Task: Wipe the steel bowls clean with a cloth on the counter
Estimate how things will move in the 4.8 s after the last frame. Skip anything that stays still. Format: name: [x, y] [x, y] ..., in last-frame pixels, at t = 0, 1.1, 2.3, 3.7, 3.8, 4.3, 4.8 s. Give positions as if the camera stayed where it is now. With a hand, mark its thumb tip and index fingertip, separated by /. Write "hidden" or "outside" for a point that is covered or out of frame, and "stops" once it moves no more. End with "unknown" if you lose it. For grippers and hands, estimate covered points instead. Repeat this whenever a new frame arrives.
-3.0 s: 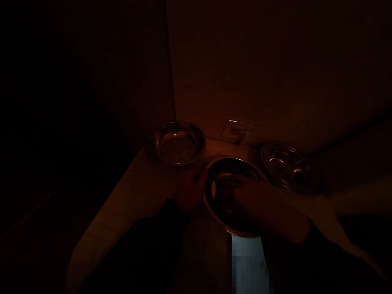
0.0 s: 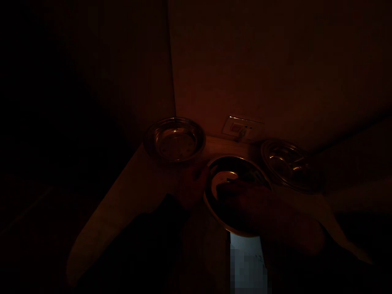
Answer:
dark wiping cloth: [230, 194] [230, 188] [231, 185] [229, 197] [231, 191] stops
right hand: [230, 205]/[222, 207] [227, 209]/[214, 208] [224, 202]/[210, 197] [233, 199]/[222, 196] [233, 194]/[224, 188] [233, 197]/[225, 192] [232, 195]/[223, 190]

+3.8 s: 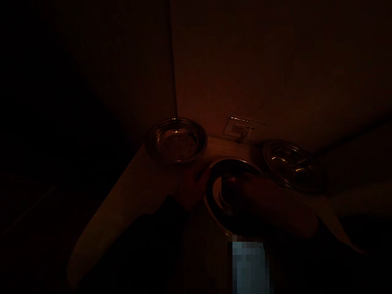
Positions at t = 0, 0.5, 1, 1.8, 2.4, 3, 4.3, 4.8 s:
right hand: [235, 195]/[226, 190] [236, 199]/[227, 193] [234, 197]/[225, 191] [228, 197]/[218, 189] [229, 211]/[215, 202] [225, 202]/[211, 196] [229, 184]/[224, 178] [225, 199]/[216, 197]

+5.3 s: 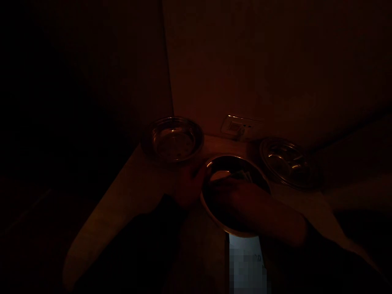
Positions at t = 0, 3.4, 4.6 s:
right hand: [222, 202]/[214, 204] [231, 198]/[222, 199] [230, 202]/[223, 202]

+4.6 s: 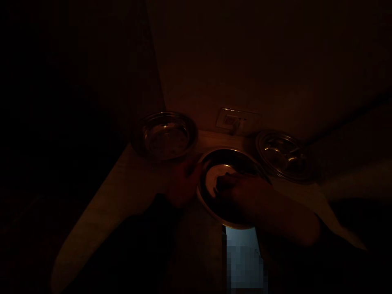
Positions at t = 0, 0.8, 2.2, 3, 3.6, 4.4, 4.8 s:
dark wiping cloth: [227, 188] [225, 180] [224, 185] [222, 188] [225, 183] stops
right hand: [226, 198]/[219, 199] [220, 190]/[209, 188] [225, 184]/[218, 182] [222, 195]/[211, 194] [221, 186]/[210, 183] [226, 176]/[219, 169] [225, 180]/[214, 176]

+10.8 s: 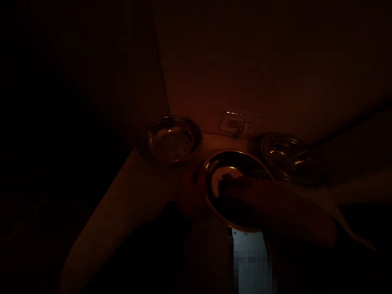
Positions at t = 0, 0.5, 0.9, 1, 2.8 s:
right hand: [236, 199]/[221, 200] [236, 200]/[222, 198] [238, 203]/[226, 202] [235, 197]/[222, 195] [228, 200]/[216, 200]

